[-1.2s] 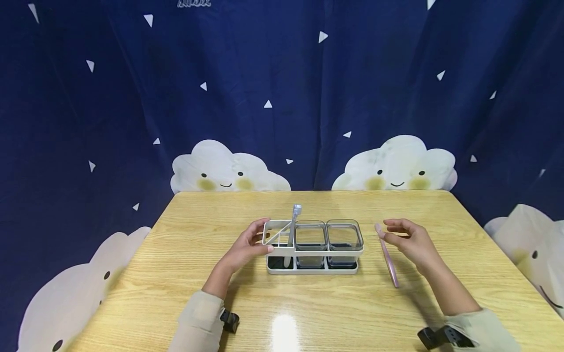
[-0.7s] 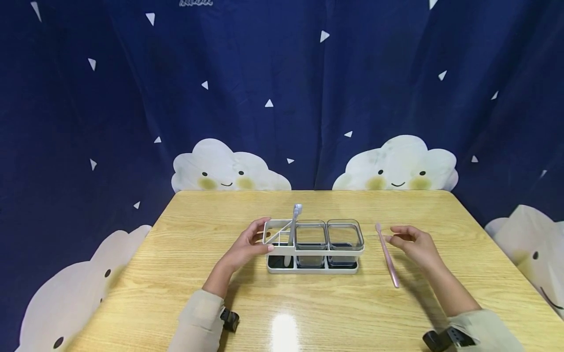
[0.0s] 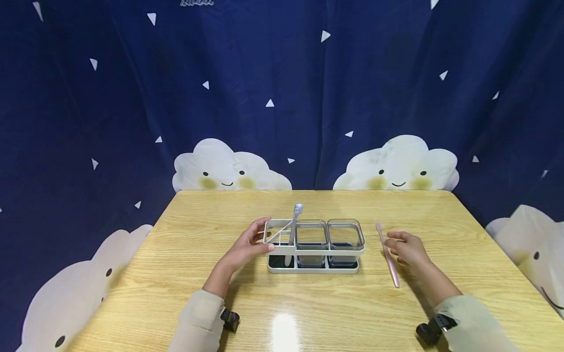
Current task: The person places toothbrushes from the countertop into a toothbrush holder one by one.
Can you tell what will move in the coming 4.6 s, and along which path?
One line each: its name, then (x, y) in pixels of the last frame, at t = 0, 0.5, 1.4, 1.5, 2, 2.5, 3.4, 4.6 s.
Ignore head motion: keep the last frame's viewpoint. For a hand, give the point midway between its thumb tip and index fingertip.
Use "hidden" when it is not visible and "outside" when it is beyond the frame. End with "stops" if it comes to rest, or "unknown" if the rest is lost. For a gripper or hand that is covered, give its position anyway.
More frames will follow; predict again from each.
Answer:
pink toothbrush: (388, 256) (388, 256) (388, 256) (388, 256) (389, 257) (390, 257) (397, 250) (388, 236)
right hand: (388, 237) (387, 237) (386, 242) (385, 242) (383, 246) (385, 246) (392, 236) (385, 219)

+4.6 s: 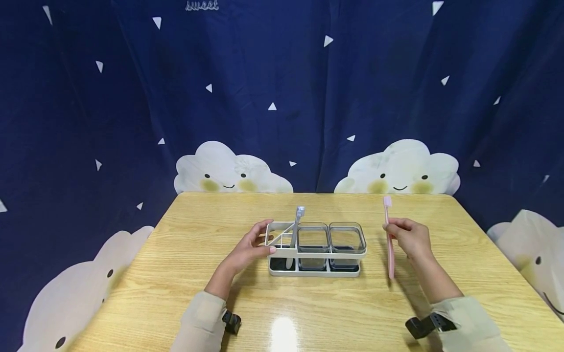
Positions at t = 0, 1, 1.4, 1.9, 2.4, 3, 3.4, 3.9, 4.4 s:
pink toothbrush: (389, 240) (381, 226) (366, 218) (349, 212) (338, 210) (327, 210) (315, 217) (306, 222) (295, 236)
right hand: (387, 222) (382, 210) (370, 205) (356, 201) (345, 202) (334, 206) (322, 211) (311, 217) (300, 228)

